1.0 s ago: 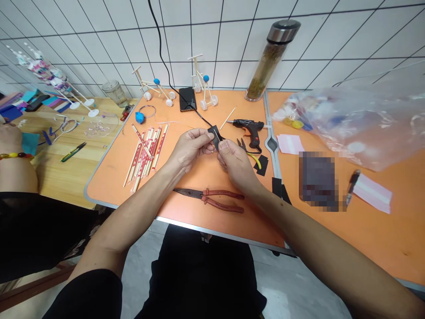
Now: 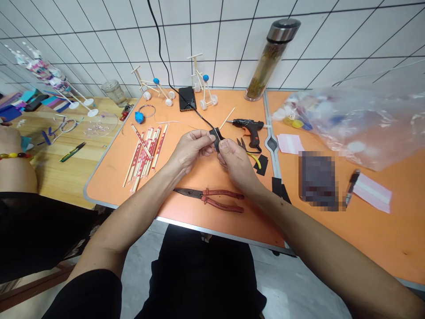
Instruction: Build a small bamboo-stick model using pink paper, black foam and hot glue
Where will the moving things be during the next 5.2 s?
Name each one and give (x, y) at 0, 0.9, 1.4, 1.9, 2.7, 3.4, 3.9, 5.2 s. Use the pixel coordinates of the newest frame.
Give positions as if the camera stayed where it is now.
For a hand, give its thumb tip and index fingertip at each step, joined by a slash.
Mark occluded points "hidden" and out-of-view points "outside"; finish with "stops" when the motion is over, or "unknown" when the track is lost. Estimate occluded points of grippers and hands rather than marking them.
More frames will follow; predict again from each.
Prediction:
blue thread snips: (219, 136) (219, 137) (220, 135) (230, 152) (237, 135) (236, 135) (229, 135) (217, 142)
black foam strip: (215, 137) (216, 139) (210, 136) (202, 129) (221, 148) (226, 150) (209, 129) (209, 128)
left hand: (221, 136)/(212, 141) (223, 138)/(212, 143) (214, 132)/(205, 137) (207, 123)/(194, 131) (228, 143)/(216, 147) (226, 153)/(222, 155) (215, 131)/(206, 136) (216, 127)/(206, 134)
right hand: (219, 137)/(221, 153) (219, 137)/(220, 155) (221, 135)/(220, 150) (219, 158)/(224, 151) (221, 139)/(225, 145) (225, 141)/(230, 147) (231, 130)/(223, 146) (217, 141)/(217, 155)

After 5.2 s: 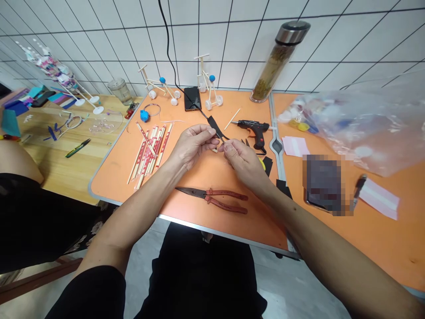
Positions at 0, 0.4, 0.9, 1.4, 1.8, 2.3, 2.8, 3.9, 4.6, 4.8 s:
left hand: (222, 127)/(212, 133) (221, 127)/(213, 133) (221, 127)/(213, 134) (221, 128)/(213, 134) (220, 128)/(213, 134) (221, 127)/(213, 134) (222, 130)/(216, 136) (228, 131)/(218, 138) stops

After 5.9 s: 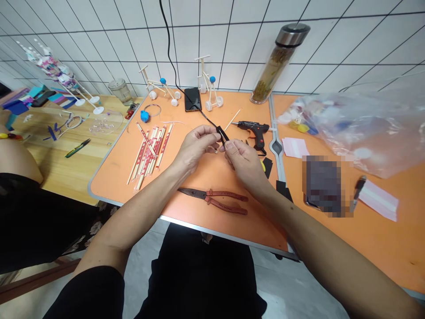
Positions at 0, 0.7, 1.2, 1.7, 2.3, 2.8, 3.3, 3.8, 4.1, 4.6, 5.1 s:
blue thread snips: (224, 138) (223, 139) (225, 139) (228, 139) (232, 160) (289, 130) (296, 136) hidden hidden hidden (308, 145)
black foam strip: (220, 135) (219, 137) (220, 138) (220, 139) (210, 134) (206, 131) (206, 133) (207, 134) (207, 134) (208, 134) (221, 174)
left hand: (223, 136)/(217, 137) (221, 135)/(215, 139) (222, 137)/(215, 140) (224, 139)/(217, 142) (210, 129)/(204, 132) (206, 127)/(199, 129) (205, 127)/(199, 129) (206, 129)/(199, 131) (204, 130)/(200, 131) (207, 131)/(202, 132) (224, 174)/(216, 174)
right hand: (225, 138)/(221, 153) (223, 139)/(219, 153) (224, 139)/(219, 153) (224, 138)/(219, 153) (218, 144)/(212, 161) (277, 133)/(280, 134) (287, 143)/(286, 141) (261, 142)/(268, 150) (254, 147)/(266, 157) (261, 150)/(263, 155) (254, 151)/(260, 157)

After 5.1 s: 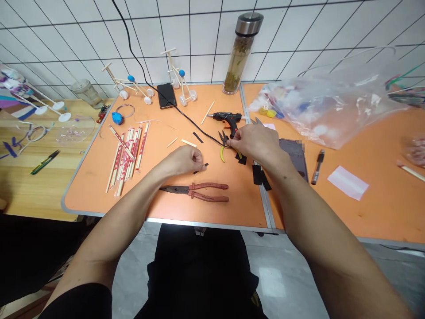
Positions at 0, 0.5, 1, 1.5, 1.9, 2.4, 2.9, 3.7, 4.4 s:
black foam strip: (226, 139) (227, 138) (207, 142) (203, 144) (202, 141) (206, 137) stops
short thin bamboo stick: (172, 142) hidden hidden hidden hidden (175, 140) (184, 131) (199, 134) (202, 136)
left hand: (204, 167)/(196, 168) (189, 135)/(183, 139) (207, 145)/(202, 140) (204, 143)/(200, 146) (196, 138)/(193, 139) (171, 146)/(169, 145) (183, 136)/(184, 130) (206, 134)/(201, 131) (209, 136)/(203, 134)
right hand: (230, 142)/(236, 146) (230, 144)/(233, 146) (209, 149)/(214, 153) (203, 151)/(203, 148) (205, 145)/(205, 146) (211, 142)/(210, 144) (211, 139)/(211, 141) (209, 138)/(209, 138) (206, 140)/(207, 139)

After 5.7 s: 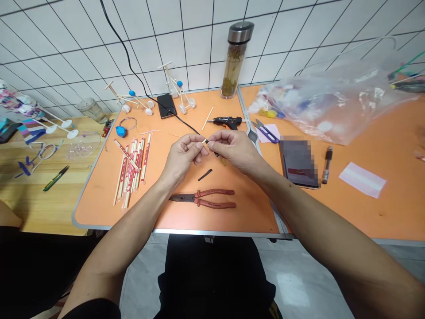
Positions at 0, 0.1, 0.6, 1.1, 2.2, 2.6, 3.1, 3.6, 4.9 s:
black foam strip: (207, 142) (207, 142) (210, 147) (209, 147) (213, 167) stops
short thin bamboo stick: (203, 142) (203, 142) (202, 141) (201, 142) (187, 135) (185, 138) (180, 135) (177, 131) (182, 132)
black hot glue gun: (229, 123) (229, 123) (229, 123) (229, 123) (229, 123) (230, 124) (230, 114) (221, 114) (215, 128)
left hand: (210, 142)/(204, 141) (210, 142)/(204, 142) (206, 141)/(201, 141) (205, 142)/(201, 141) (192, 134)/(187, 137) (186, 140)/(183, 139) (183, 133)/(179, 137) (179, 130)/(178, 135) (186, 130)/(183, 135)
right hand: (209, 147)/(209, 146) (209, 147)/(209, 147) (206, 140)/(212, 150) (207, 139)/(213, 150) (236, 131)/(236, 131) (231, 134)/(235, 134) (234, 128)/(240, 126) (220, 131)/(229, 127) (208, 137)/(209, 133)

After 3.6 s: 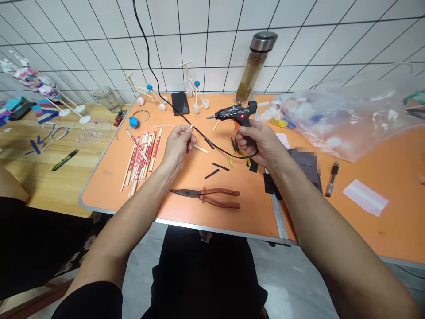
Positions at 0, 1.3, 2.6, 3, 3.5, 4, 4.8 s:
black hot glue gun: (238, 115) (229, 128) stops
right hand: (234, 132)/(242, 130) (222, 136)/(222, 133) (223, 138)/(222, 130) (223, 138)/(222, 131) stops

